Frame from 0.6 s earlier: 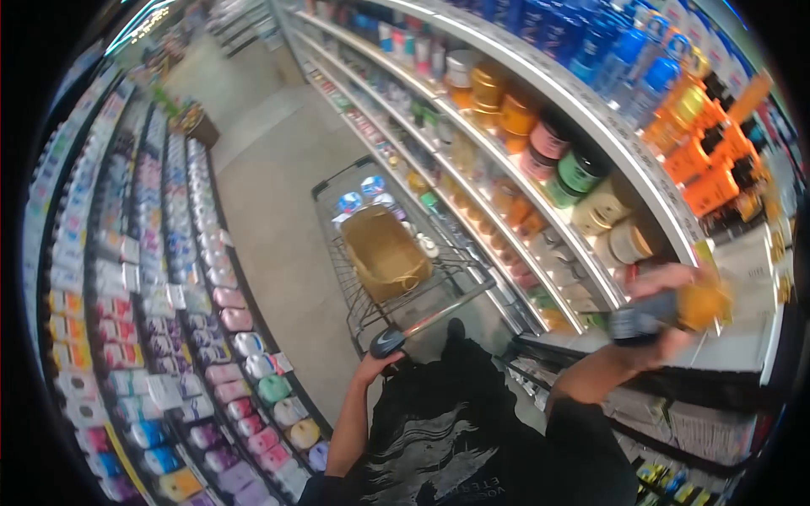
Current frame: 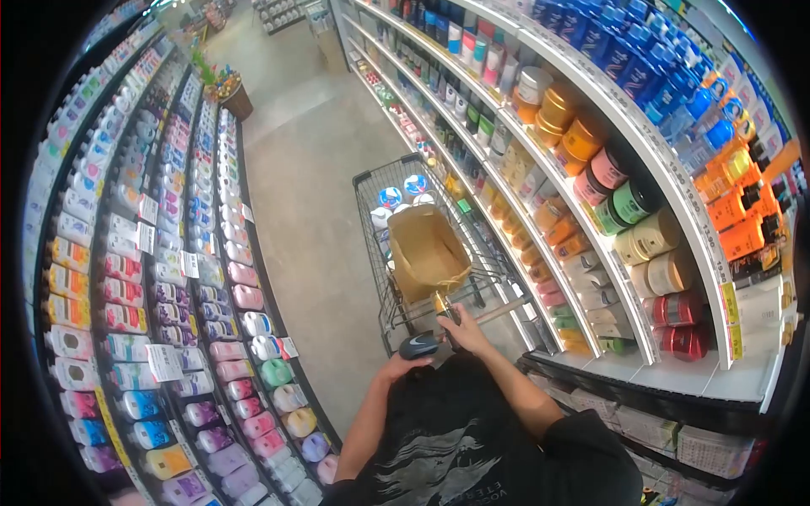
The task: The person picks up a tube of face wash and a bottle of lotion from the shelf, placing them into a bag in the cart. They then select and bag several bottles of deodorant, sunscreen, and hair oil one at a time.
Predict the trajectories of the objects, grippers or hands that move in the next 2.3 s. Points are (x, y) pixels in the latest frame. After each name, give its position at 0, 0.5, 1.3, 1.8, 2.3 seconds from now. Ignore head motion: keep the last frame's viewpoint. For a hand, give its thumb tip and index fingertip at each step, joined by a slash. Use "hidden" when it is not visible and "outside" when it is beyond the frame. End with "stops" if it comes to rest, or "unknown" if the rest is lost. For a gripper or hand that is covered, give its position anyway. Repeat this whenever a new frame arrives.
dark bottle with gold cap: (445, 316) (441, 257) hidden hidden (423, 256)
wire shopping cart: (427, 253) (416, 247) (412, 229) (421, 240) (424, 248)
left hand: (429, 361)/(431, 342) (432, 360)/(425, 336) (428, 335)/(420, 324) (429, 346)/(425, 336) (426, 346)/(423, 340)
right hand: (439, 317)/(445, 310) (435, 270)/(444, 246) (418, 258)/(416, 256) (416, 233)/(420, 225) (500, 323)/(521, 307)

